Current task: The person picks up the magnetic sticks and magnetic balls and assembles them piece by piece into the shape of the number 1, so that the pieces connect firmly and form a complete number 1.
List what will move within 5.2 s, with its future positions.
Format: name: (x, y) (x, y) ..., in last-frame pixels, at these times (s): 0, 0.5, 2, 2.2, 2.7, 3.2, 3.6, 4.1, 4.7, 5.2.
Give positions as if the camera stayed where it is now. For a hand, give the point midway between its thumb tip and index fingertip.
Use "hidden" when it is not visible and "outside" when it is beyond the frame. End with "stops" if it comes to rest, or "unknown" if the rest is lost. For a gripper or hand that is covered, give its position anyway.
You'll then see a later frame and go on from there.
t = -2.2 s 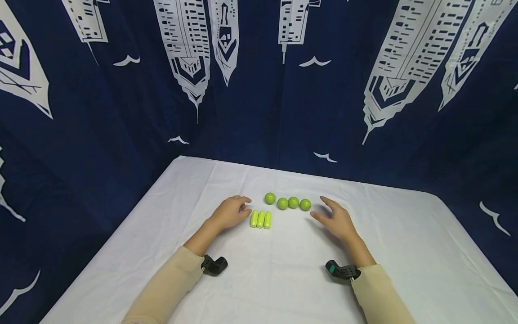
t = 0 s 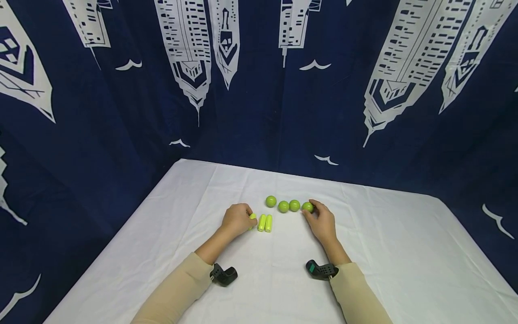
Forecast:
green magnetic ball: (308, 208) (308, 207) (318, 207) (318, 207) (317, 207) (315, 208) (315, 209) (314, 211) stops
yellow-green magnetic stick: (253, 221) (252, 218) (288, 224) (290, 225) (300, 228) (307, 229) (310, 229) stops
left hand: (259, 219) (258, 218) (297, 221) (300, 222) (308, 224) (315, 225) stops
right hand: (312, 205) (313, 206) (324, 205) (323, 204) (322, 204) (321, 206) (320, 207) stops

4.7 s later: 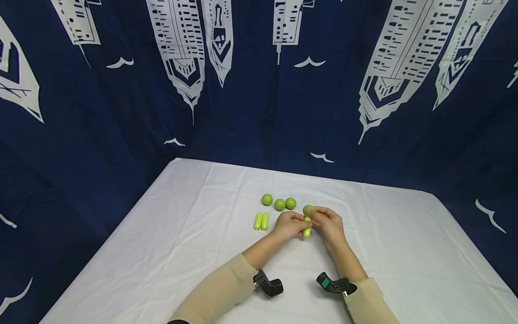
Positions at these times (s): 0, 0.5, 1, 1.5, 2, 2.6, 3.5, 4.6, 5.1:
left hand: (315, 223) (315, 223) (315, 223) (314, 223) (313, 224) (313, 227) (312, 224) (299, 190) (302, 191)
right hand: (315, 209) (316, 208) (316, 212) (315, 218) (312, 221) stops

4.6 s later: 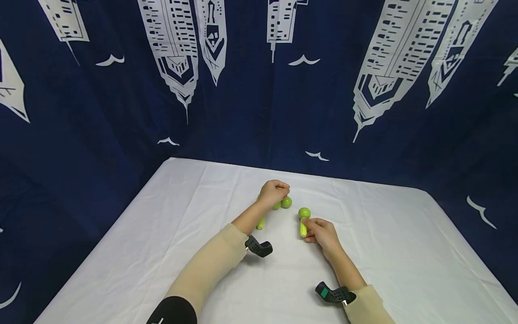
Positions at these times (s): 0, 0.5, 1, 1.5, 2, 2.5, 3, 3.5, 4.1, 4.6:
green magnetic ball: (287, 202) (287, 202) (287, 202) (287, 201) (287, 202) (287, 201) (289, 201) (289, 206) (291, 218) (292, 227)
left hand: (295, 189) (297, 189) (296, 196) (294, 200) (294, 201) (296, 200) (298, 201) (298, 206) (301, 218) (301, 229)

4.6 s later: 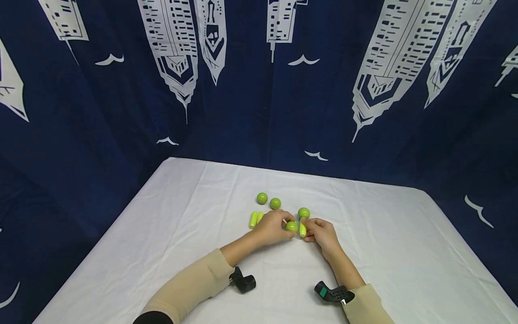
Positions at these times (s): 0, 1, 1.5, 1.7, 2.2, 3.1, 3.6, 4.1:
green magnetic ball: (291, 227) (298, 241) (300, 241) (301, 241) (302, 240) (301, 232) (300, 225) (301, 225)
yellow-green magnetic stick: (303, 229) (303, 227) (303, 227) (303, 227) (303, 227) (302, 220) stops
left hand: (300, 229) (306, 242) (308, 243) (309, 243) (309, 241) (308, 233) (307, 228) (308, 228)

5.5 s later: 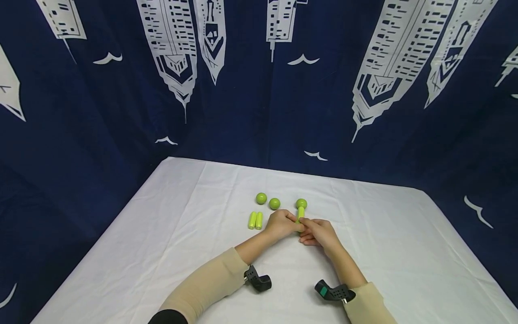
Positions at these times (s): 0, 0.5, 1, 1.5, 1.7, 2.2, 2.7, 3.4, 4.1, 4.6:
yellow-green magnetic stick: (253, 221) (253, 221) (253, 221) (253, 221) (252, 220) (251, 221) (249, 218) (249, 214) (257, 213) (270, 221)
left hand: (307, 225) (303, 222) (280, 214) (258, 213) (259, 214) (258, 216) (255, 218) (256, 214) (263, 210) (278, 217)

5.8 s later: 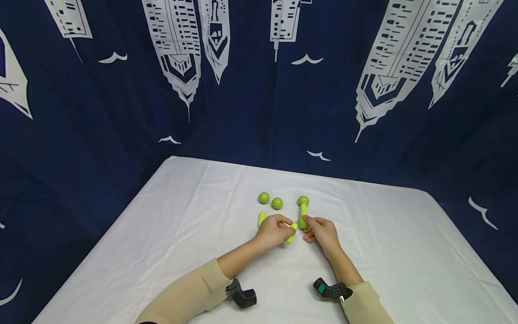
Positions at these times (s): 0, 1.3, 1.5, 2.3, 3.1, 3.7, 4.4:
yellow-green magnetic stick: (291, 233) (302, 238) stops
left hand: (299, 229) (308, 233) stops

